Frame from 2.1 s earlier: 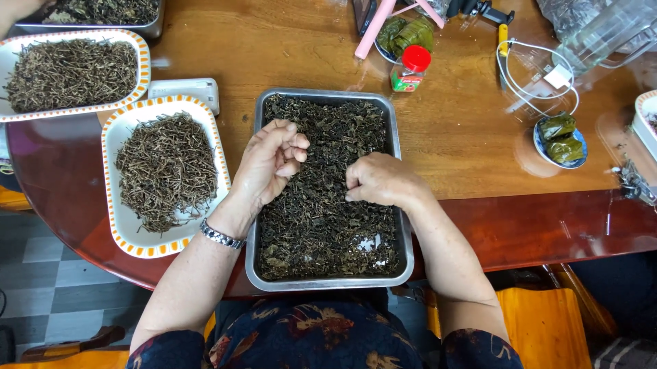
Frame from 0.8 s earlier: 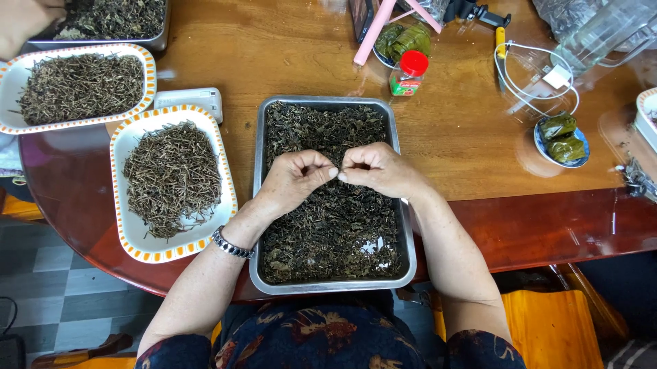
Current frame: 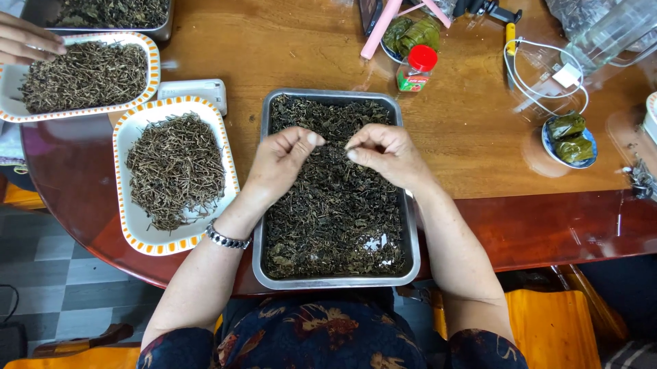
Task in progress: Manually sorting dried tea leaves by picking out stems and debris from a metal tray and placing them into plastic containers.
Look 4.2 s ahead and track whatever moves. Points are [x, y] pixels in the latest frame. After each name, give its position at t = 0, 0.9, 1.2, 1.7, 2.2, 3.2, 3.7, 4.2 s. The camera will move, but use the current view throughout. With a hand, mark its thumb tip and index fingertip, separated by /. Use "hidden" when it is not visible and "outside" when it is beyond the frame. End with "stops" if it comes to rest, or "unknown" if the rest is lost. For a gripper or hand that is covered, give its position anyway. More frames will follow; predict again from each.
left hand: [314, 132]/[324, 140] [310, 177]/[308, 182] [311, 166]/[313, 170] [305, 154]/[308, 155] [291, 144]/[298, 143] [306, 162]/[311, 161] [321, 161]/[324, 164] [317, 155]/[318, 166]
right hand: [347, 153]/[345, 148] [360, 150]/[358, 143] [354, 152]/[346, 150] [353, 148]/[350, 143] [361, 134]/[359, 142] [350, 149]/[342, 144] [336, 154]/[331, 163] [336, 163]/[335, 151]

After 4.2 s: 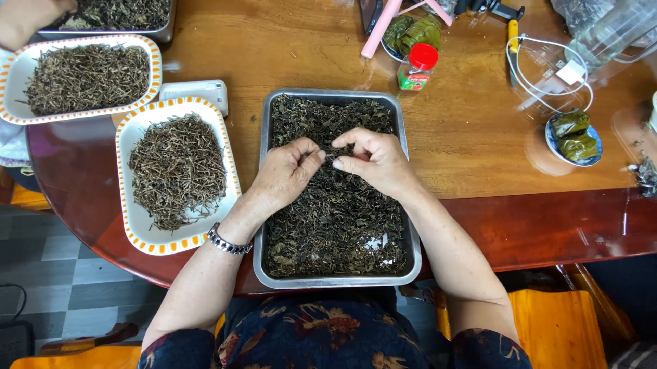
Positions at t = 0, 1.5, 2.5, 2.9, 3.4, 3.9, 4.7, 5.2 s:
left hand: [317, 152]/[319, 163] [339, 164]/[341, 155] [307, 129]/[312, 142] [291, 124]/[291, 134] [291, 122]/[295, 130] [296, 122]/[299, 131] [338, 160]/[336, 153] [317, 213]/[322, 195]
right hand: [337, 160]/[335, 148] [343, 169]/[345, 170] [334, 170]/[329, 164] [333, 204]/[317, 187] [304, 203]/[287, 208] [314, 180]/[312, 183] [341, 146]/[346, 160] [367, 141]/[362, 145]

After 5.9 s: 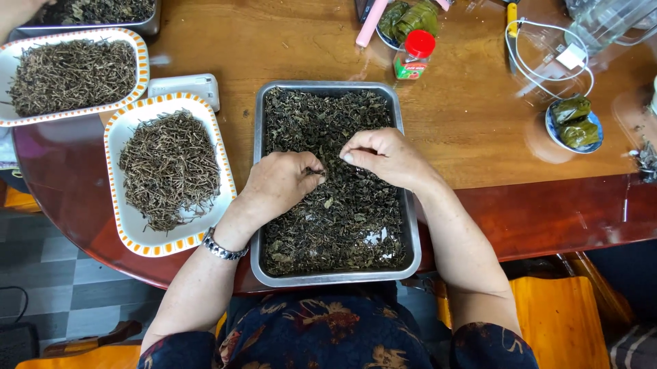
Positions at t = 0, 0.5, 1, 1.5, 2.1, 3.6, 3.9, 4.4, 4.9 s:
left hand: [317, 178]/[320, 170] [324, 177]/[323, 171] [319, 174]/[318, 167] [323, 172]/[323, 163] [308, 148]/[309, 143] [91, 232]/[51, 202] [261, 243]/[236, 206] [329, 228]/[305, 178] [300, 189]/[292, 154]
right hand: [345, 153]/[341, 155] [329, 162]/[332, 166] [340, 150]/[337, 152] [331, 154]/[331, 162] [348, 132]/[351, 134] [307, 135]/[324, 99] [365, 144]/[358, 123] [380, 153]/[363, 130] [390, 142]/[375, 133]

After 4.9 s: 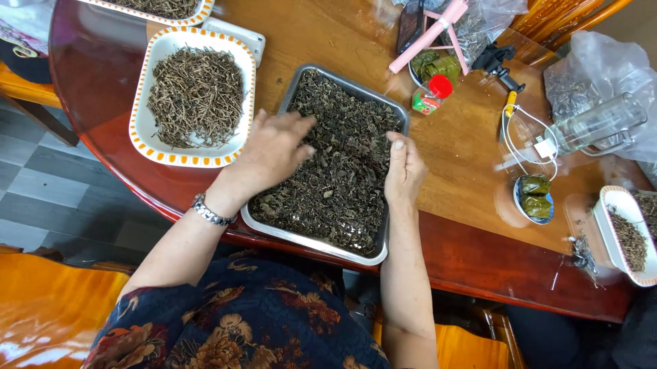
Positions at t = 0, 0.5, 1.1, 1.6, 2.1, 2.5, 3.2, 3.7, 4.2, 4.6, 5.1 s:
metal tray of dried tea leaves: [333, 164] [330, 164] [328, 168] [320, 172] stops
left hand: [314, 150]/[318, 120] [297, 165]/[303, 144] [223, 173]/[228, 145] [210, 182]/[225, 165] [282, 158]/[300, 148] [303, 124]/[304, 115] [329, 135]/[335, 123] [321, 129]/[327, 118] [320, 134]/[329, 128] [326, 122]/[344, 119] [325, 154]/[331, 141]
right hand: [401, 140]/[389, 131] [387, 140]/[392, 134] [389, 146]/[392, 135] [380, 162]/[382, 142] [390, 147]/[390, 132] [360, 131]/[361, 120] [353, 136]/[349, 132] [353, 128]/[349, 124] [352, 134]/[346, 120] [354, 136]/[342, 135] [339, 148]/[337, 149]

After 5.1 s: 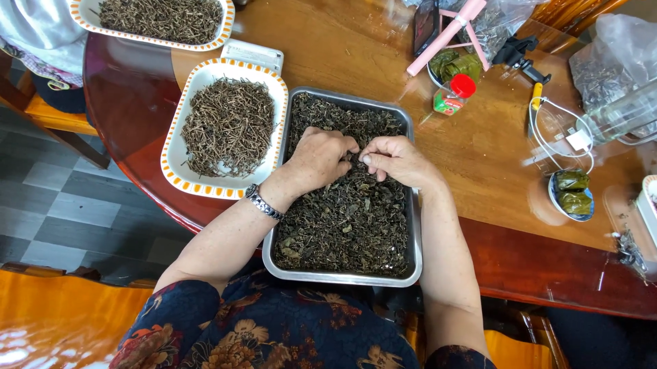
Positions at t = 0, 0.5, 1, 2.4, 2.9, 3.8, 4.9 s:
left hand: [349, 165]/[354, 152] [339, 150]/[338, 124] [364, 164]/[364, 167] [352, 157]/[355, 157] [342, 140]/[350, 139] [340, 159]/[343, 155] [345, 169]/[344, 168]
right hand: [363, 159]/[361, 159] [381, 161]/[380, 165] [381, 145]/[378, 146] [358, 158]/[354, 155] [356, 161]/[353, 157] [355, 173]/[351, 168] [388, 159]/[382, 156]

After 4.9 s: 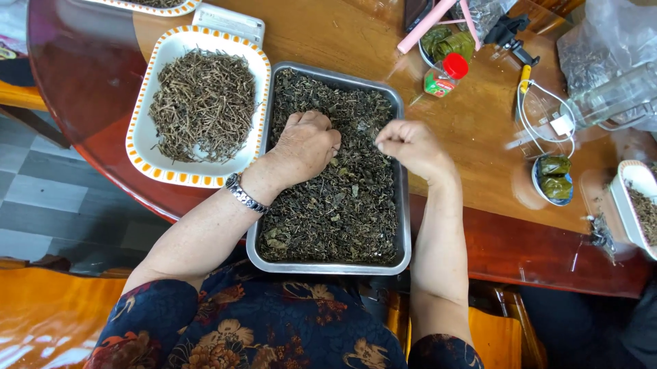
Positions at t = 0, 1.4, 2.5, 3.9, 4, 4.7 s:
left hand: [334, 153]/[333, 152] [341, 148]/[346, 148] [354, 125]/[359, 128] [350, 108]/[359, 103] [350, 107]/[359, 103] [358, 138]/[366, 115]
right hand: [380, 144]/[374, 141] [403, 113]/[400, 98] [370, 129]/[369, 129] [327, 173]/[325, 174] [334, 162]/[331, 163] [363, 123]/[365, 130]

